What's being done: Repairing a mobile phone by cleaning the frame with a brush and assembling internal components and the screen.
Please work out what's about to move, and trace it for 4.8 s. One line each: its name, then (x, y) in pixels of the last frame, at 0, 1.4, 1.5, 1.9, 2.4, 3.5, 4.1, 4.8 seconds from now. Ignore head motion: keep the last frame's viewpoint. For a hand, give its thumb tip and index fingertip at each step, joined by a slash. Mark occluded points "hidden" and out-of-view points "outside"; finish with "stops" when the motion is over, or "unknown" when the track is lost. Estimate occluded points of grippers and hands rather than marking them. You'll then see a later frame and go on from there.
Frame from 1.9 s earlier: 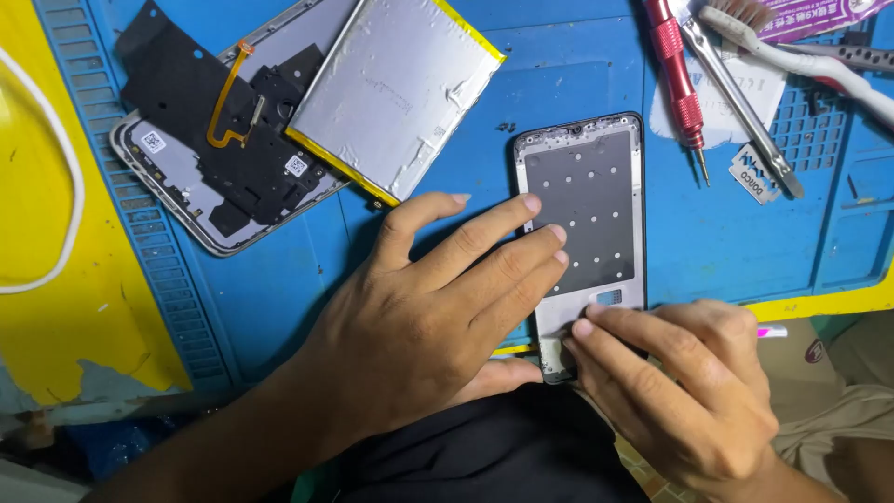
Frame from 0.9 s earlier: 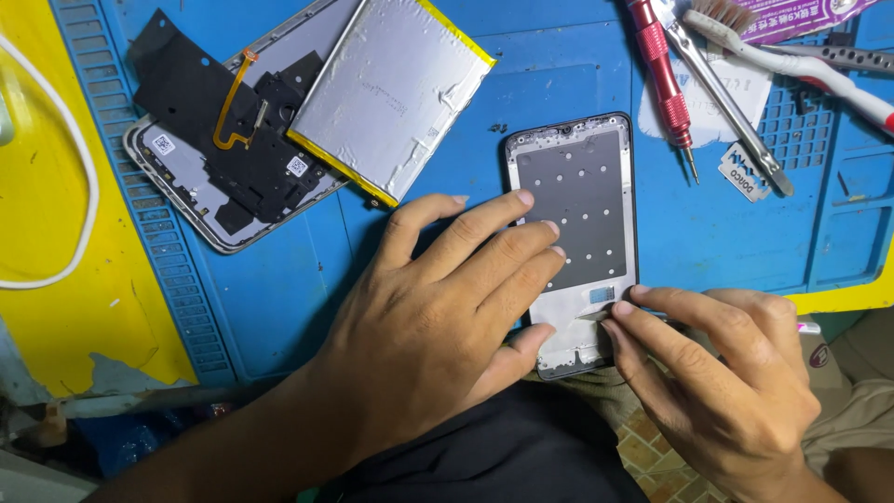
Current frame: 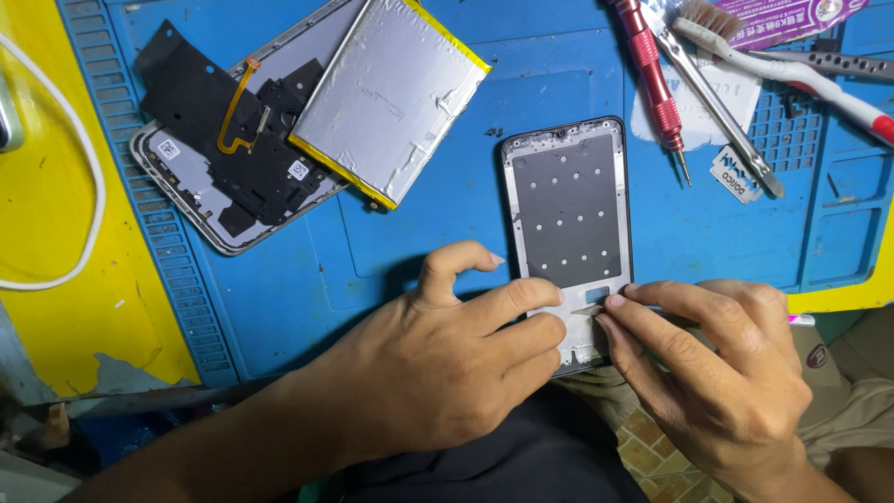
silver craft knife with pink mark: (684, 316) (684, 318) (682, 316) (685, 318) (688, 318) (659, 316) (674, 295) (667, 285)
left hand: (541, 341)/(523, 365) (541, 310)/(525, 344) (533, 307)/(522, 344) (533, 327)/(504, 352) (538, 306)/(508, 350) (527, 324)/(482, 353) (542, 347)/(445, 351) (495, 249)/(428, 278)
right hand: (609, 312)/(615, 302) (606, 316)/(612, 303) (608, 315)/(613, 302) (609, 315)/(613, 301) (612, 317)/(615, 302) (571, 330)/(579, 308) (594, 301)/(599, 277) (585, 298)/(592, 270)

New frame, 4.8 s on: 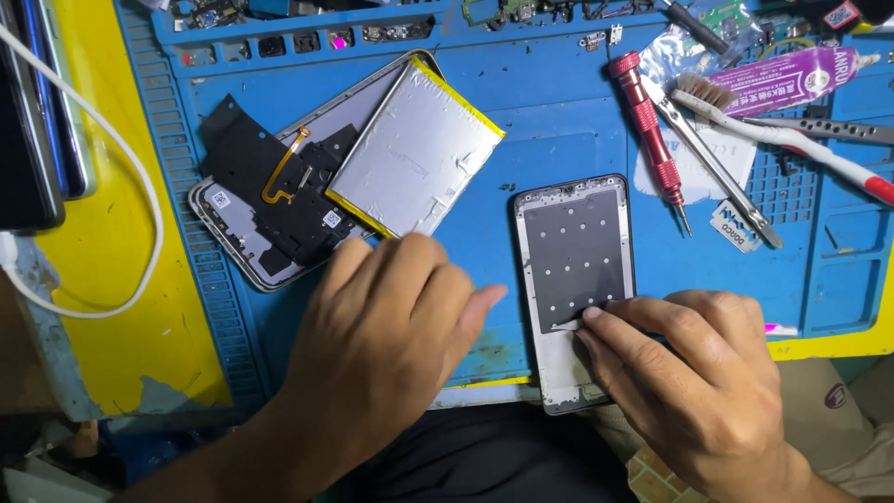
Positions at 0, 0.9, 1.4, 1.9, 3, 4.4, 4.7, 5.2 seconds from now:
phone mid-frame with black dotted pad: (578, 293) (577, 287) (574, 287) (575, 286) (576, 294) (623, 324) stops
silver craft knife with pink mark: (665, 330) (645, 321) (645, 330) (645, 287) (693, 229) (639, 366) (638, 358) (634, 357)
left hand: (504, 291)/(442, 318) (561, 415)/(548, 354) (557, 399)/(545, 371) (557, 397)/(547, 379) (546, 374)/(552, 368) (516, 367)/(542, 327) (517, 359)/(540, 323) (520, 366)/(540, 322)
right hand: (588, 337)/(594, 312) (565, 337)/(563, 312) (563, 350)/(566, 326) (561, 300)/(561, 278) (616, 217)/(624, 199) (563, 399)/(558, 369) (568, 395)/(561, 366) (555, 386)/(551, 363)

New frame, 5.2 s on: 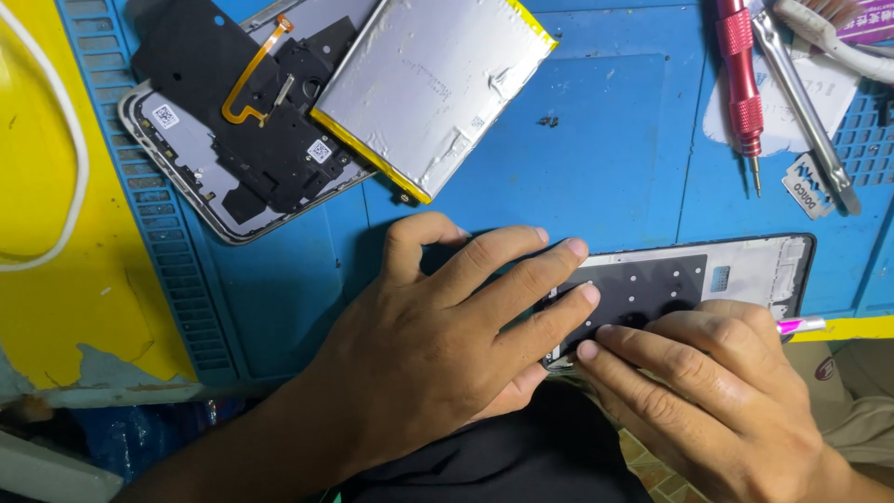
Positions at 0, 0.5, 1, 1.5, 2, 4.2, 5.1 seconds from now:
phone mid-frame with black dotted pad: (677, 300) (680, 302) (680, 301) (677, 305) (676, 305) (858, 182) (580, 439)
silver craft knife with pink mark: (693, 344) (691, 349) (694, 357) (694, 362) (690, 355) outside (738, 335)
left hand: (550, 347)/(586, 299) (548, 346)/(587, 298) (550, 345)/(587, 300) (551, 338)/(588, 301) (547, 337)/(588, 298) (712, 359)/(693, 298) outside/(593, 349)
right hand: (591, 371)/(589, 345) (588, 367)/(591, 346) (592, 370)/(590, 350) (589, 360)/(591, 347) (585, 352)/(589, 343) (852, 325)/(857, 305) (593, 337)/(606, 317)

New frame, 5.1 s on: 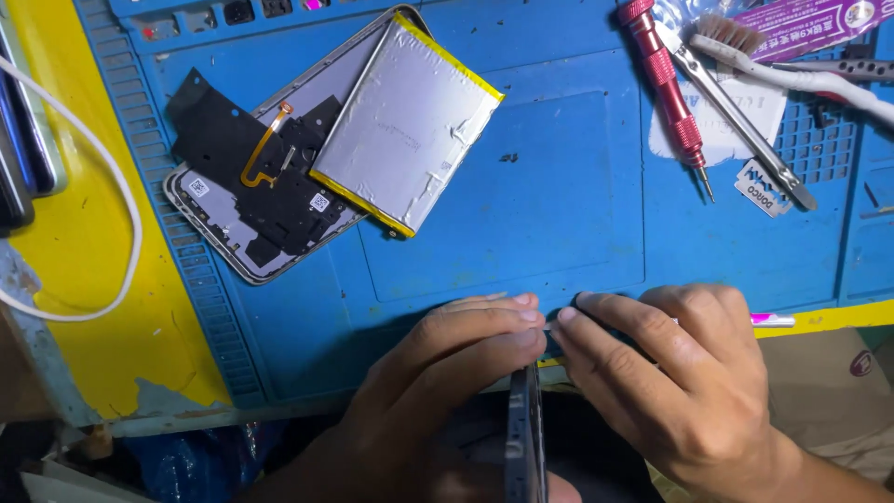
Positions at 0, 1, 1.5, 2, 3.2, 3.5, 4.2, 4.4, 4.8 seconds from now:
phone mid-frame with black dotted pad: (525, 419) (533, 417) (483, 372) (462, 251) (525, 350) (513, 328) (513, 396) (514, 463) (488, 449)
silver craft knife with pink mark: (670, 323) (675, 315) (677, 297) (676, 279) (687, 265) stops
red and white toothbrush: (810, 82) (810, 82) (810, 82) (810, 82) (717, 308) (666, 356) (694, 370) (792, 219) (735, 321)
left hand: outside/(527, 341) (575, 501)/(537, 345) (561, 484)/(496, 272) (529, 433)/(500, 214) (546, 378)/(595, 339) (527, 345)/(579, 294) (521, 413)/(590, 378) outside/(588, 475) (423, 391)/(563, 487)
right hand: (557, 337)/(566, 317) (562, 328)/(562, 307) (560, 300)/(559, 284) (579, 289)/(580, 272) (724, 395)/(678, 354) (688, 419)/(653, 374) (701, 425)/(675, 387) (811, 270)/(811, 222) (746, 373)/(759, 330)

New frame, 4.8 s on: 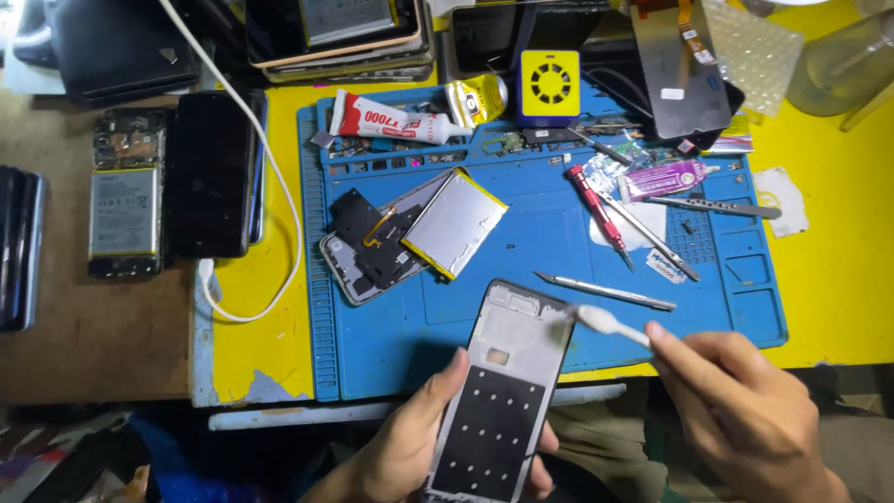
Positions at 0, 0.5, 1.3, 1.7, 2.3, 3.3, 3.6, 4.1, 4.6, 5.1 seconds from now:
phone mid-frame with black dotted pad: (501, 395) (526, 414) (222, 301) (118, 360) (81, 379) (167, 328) (259, 302) (465, 346) (590, 354) (590, 329)
silver craft knife with pink mark: (605, 291) (605, 291) (605, 291) (605, 291) (605, 291) (605, 291) (605, 291) (613, 255) (776, 353) (611, 346)
red and white toothbrush: (664, 347) (599, 367) (589, 392) (592, 310) (479, 366) (601, 376) (627, 379) (673, 227) stops
left hand: (464, 354)/(549, 427) (451, 356)/(573, 419) (145, 354)/(292, 293) (47, 393)/(224, 327) outside/(182, 313) (125, 314)/(250, 295) (183, 308)/(300, 270) (449, 325)/(464, 304) (606, 319)/(586, 329) (584, 304)/(559, 303)
right hand: (663, 365)/(656, 326) (613, 389)/(586, 355) (618, 441)/(594, 375) (605, 343)/(588, 294) (504, 422)/(461, 366) (674, 390)/(660, 358) (619, 414)/(595, 377) (616, 262)/(596, 244) (735, 349)/(739, 318) (584, 366)/(575, 349)

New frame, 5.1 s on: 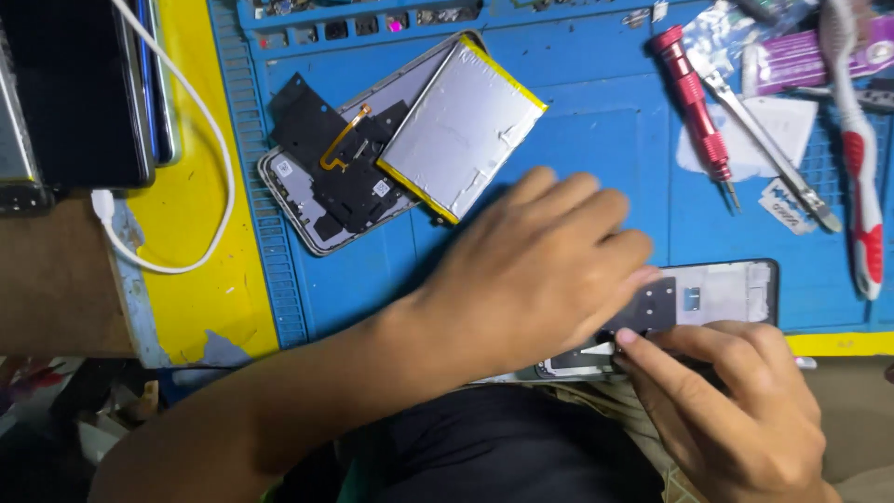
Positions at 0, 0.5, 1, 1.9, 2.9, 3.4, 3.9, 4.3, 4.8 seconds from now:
phone mid-frame with black dotted pad: (657, 319) (637, 308) (635, 307) (632, 304) (645, 309) (654, 313) (641, 321) (651, 323) (654, 324)
silver craft knife with pink mark: (691, 356) (653, 318) (648, 309) (646, 312) (655, 296) (668, 306) (686, 314) (677, 311) (677, 310)
left hand: (652, 278)/(611, 273) (555, 389)/(527, 275) (560, 376)/(528, 278) (562, 363)/(529, 278) (561, 377)/(536, 279) (575, 369)/(541, 275) (559, 363)/(535, 276) (566, 378)/(542, 278) (573, 379)/(543, 278)
right hand: (635, 355)/(625, 334) (577, 318)/(576, 298) (573, 306)/(571, 290) (570, 312)/(569, 293) (573, 294)/(571, 277) (582, 323)/(589, 287) (613, 330)/(607, 289) (598, 323)/(606, 290) (598, 320)/(608, 288)

